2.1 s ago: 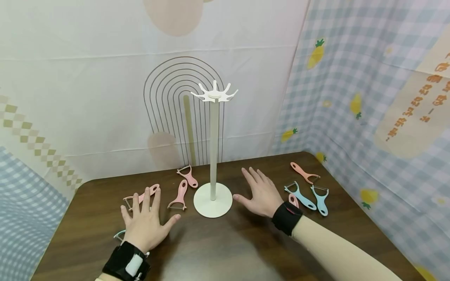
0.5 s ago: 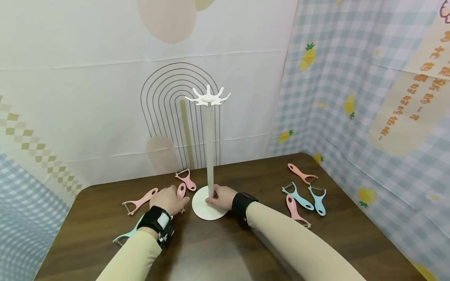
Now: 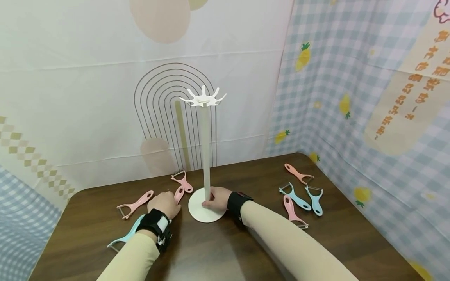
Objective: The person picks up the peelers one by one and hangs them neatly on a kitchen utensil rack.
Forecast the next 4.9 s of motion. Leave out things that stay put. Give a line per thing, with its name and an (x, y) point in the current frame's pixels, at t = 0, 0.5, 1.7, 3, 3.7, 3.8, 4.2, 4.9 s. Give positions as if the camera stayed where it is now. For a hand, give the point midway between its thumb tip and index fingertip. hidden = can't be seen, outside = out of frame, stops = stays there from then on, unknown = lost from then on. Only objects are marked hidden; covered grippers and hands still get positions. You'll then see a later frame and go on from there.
pink peeler: (179, 194) (183, 198) (178, 147) (190, 110) (193, 115) stops
light blue peeler: (131, 233) (131, 233) (131, 233) hidden hidden hidden hidden (141, 223)
left hand: (179, 204) (180, 206) (182, 154) (193, 117) (195, 127) (193, 131) (171, 155) (146, 220)

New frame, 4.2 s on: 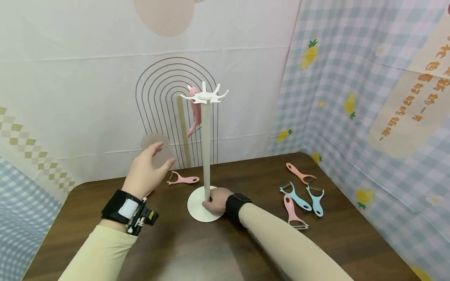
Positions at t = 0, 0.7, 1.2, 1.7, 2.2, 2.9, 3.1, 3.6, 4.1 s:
light blue peeler: hidden (139, 218) (138, 220) (139, 219) (143, 219) (143, 217) (147, 207) (160, 183) (180, 118)
left hand: (171, 151) (144, 216) (138, 224) (131, 228) (134, 226) (134, 222) (138, 214) (157, 189) (184, 127)

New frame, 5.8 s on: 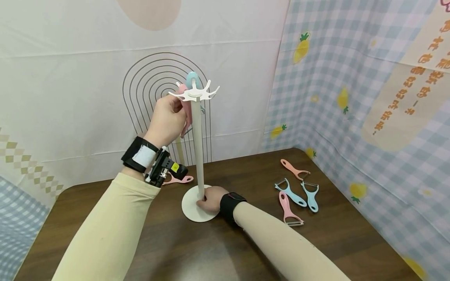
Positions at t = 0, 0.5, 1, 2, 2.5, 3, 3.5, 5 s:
light blue peeler: (193, 82) (195, 88) (203, 111) stops
pink peeler: hidden hidden hidden (141, 196) (139, 197) (141, 198) hidden (148, 181)
left hand: (191, 107) (194, 111) (182, 126) (140, 196) (135, 205) (134, 205) unknown

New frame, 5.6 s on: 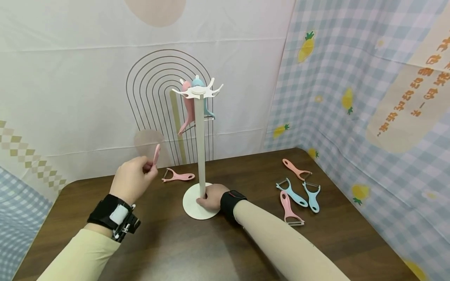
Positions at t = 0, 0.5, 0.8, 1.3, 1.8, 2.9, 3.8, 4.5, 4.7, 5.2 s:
pink peeler: (156, 156) (164, 117) (168, 104) (170, 102) (174, 102) (185, 115) stops
pink peeler: (179, 176) (179, 176) (179, 176) (179, 176) (179, 176) (179, 176) (179, 176) (178, 183) (178, 185) (173, 188)
left hand: (155, 167) (165, 130) (169, 117) (172, 114) (175, 114) (166, 125) (185, 181) (177, 188) (175, 189) (169, 191)

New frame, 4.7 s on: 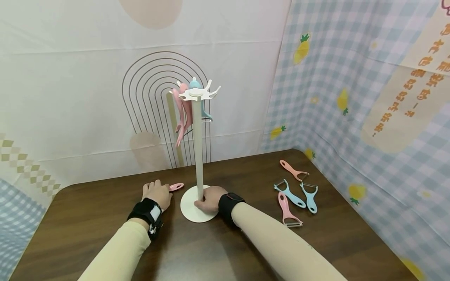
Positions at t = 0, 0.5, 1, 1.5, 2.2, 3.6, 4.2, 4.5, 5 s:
pink peeler: (175, 187) (171, 191) (164, 194) (160, 203) (149, 183) (178, 120) (181, 119) (184, 121) (180, 122)
left hand: (172, 192) (166, 194) (163, 199) (160, 206) (151, 182) (178, 122) (182, 123) (185, 127) (181, 130)

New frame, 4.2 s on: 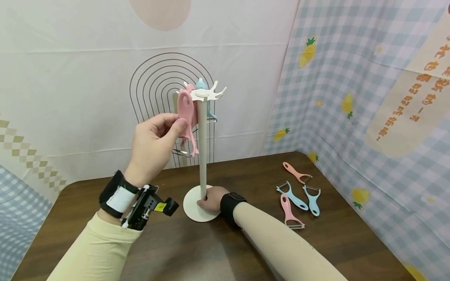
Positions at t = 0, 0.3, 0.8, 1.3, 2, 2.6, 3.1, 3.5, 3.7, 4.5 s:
salmon orange peeler: (295, 173) (295, 173) (295, 173) (295, 173) (295, 173) (292, 171) (290, 169) (288, 169) (287, 170) (286, 176)
left hand: (188, 123) (191, 127) (187, 129) (183, 133) (184, 181) (208, 195) (210, 202) stops
right hand: (203, 203) (203, 202) (203, 201) (204, 203) (253, 186) (285, 169) (296, 178) stops

